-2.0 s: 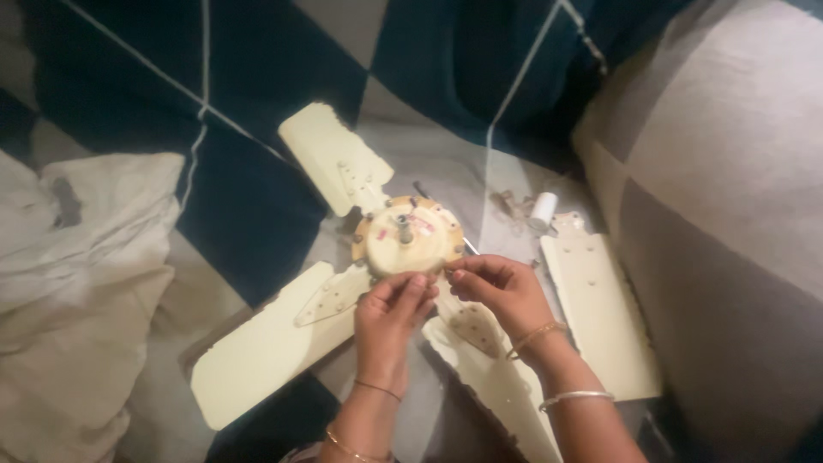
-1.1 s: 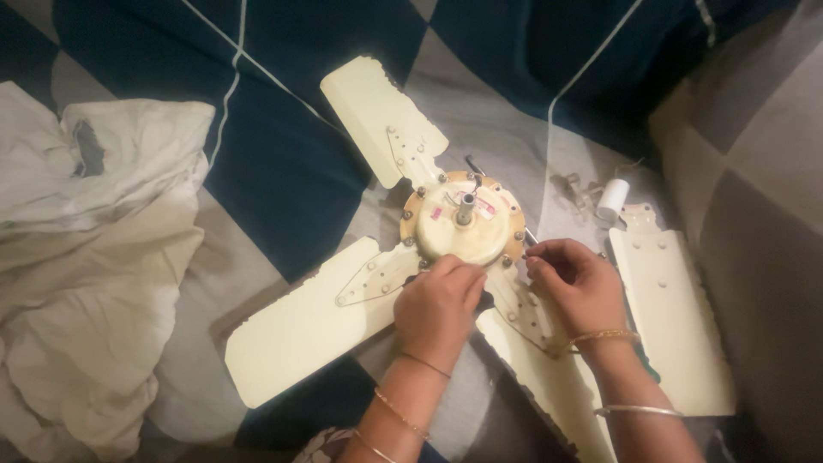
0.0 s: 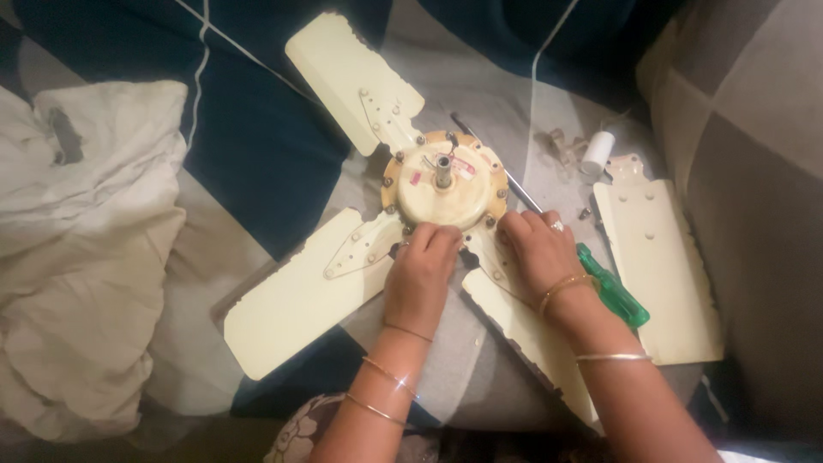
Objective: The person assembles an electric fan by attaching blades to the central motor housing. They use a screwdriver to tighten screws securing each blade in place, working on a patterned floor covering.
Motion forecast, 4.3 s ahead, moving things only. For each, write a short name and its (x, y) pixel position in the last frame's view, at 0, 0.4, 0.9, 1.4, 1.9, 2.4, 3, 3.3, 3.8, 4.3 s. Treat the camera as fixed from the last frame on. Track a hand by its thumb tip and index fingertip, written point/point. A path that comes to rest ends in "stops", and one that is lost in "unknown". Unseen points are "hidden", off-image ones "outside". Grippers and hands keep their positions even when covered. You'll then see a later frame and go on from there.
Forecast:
cream fan blade: (545, 334) (573, 330) (575, 336) (571, 334) (574, 336) (557, 327) stops
small metal screw: hidden hidden hidden hidden hidden hidden hidden (442, 237) (467, 221) (476, 225)
left hand: (459, 247)/(458, 237) (458, 241)/(456, 232) (456, 239)/(453, 231) (457, 241)/(454, 233) (458, 242)/(454, 236) (462, 242)/(463, 234) (457, 243)/(459, 229) (438, 236)/(431, 229) (457, 220)/(470, 220) (469, 227)/(479, 227)
right hand: (507, 245)/(504, 240) (510, 243)/(510, 235) (466, 278)/(503, 247) (465, 293)/(496, 253) (471, 291)/(499, 251) (503, 240)/(538, 211) (528, 228)/(546, 218) (513, 216)/(503, 225) (473, 239)/(471, 214) (486, 234)/(483, 217)

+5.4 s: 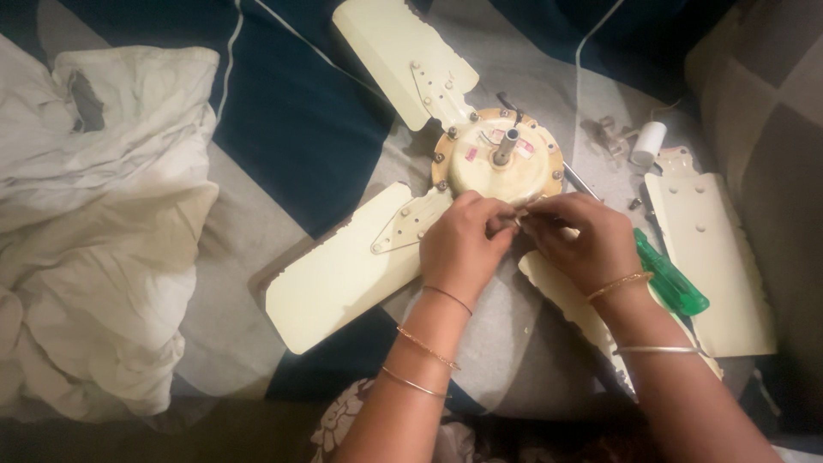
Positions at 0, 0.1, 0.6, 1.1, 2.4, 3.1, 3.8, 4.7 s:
left hand: (513, 230)/(511, 216) (514, 231)/(511, 216) (513, 228)/(510, 216) (511, 229)/(510, 219) (514, 230)/(509, 222) (514, 231)/(508, 221) (511, 232)/(502, 231) (516, 236)/(506, 220)

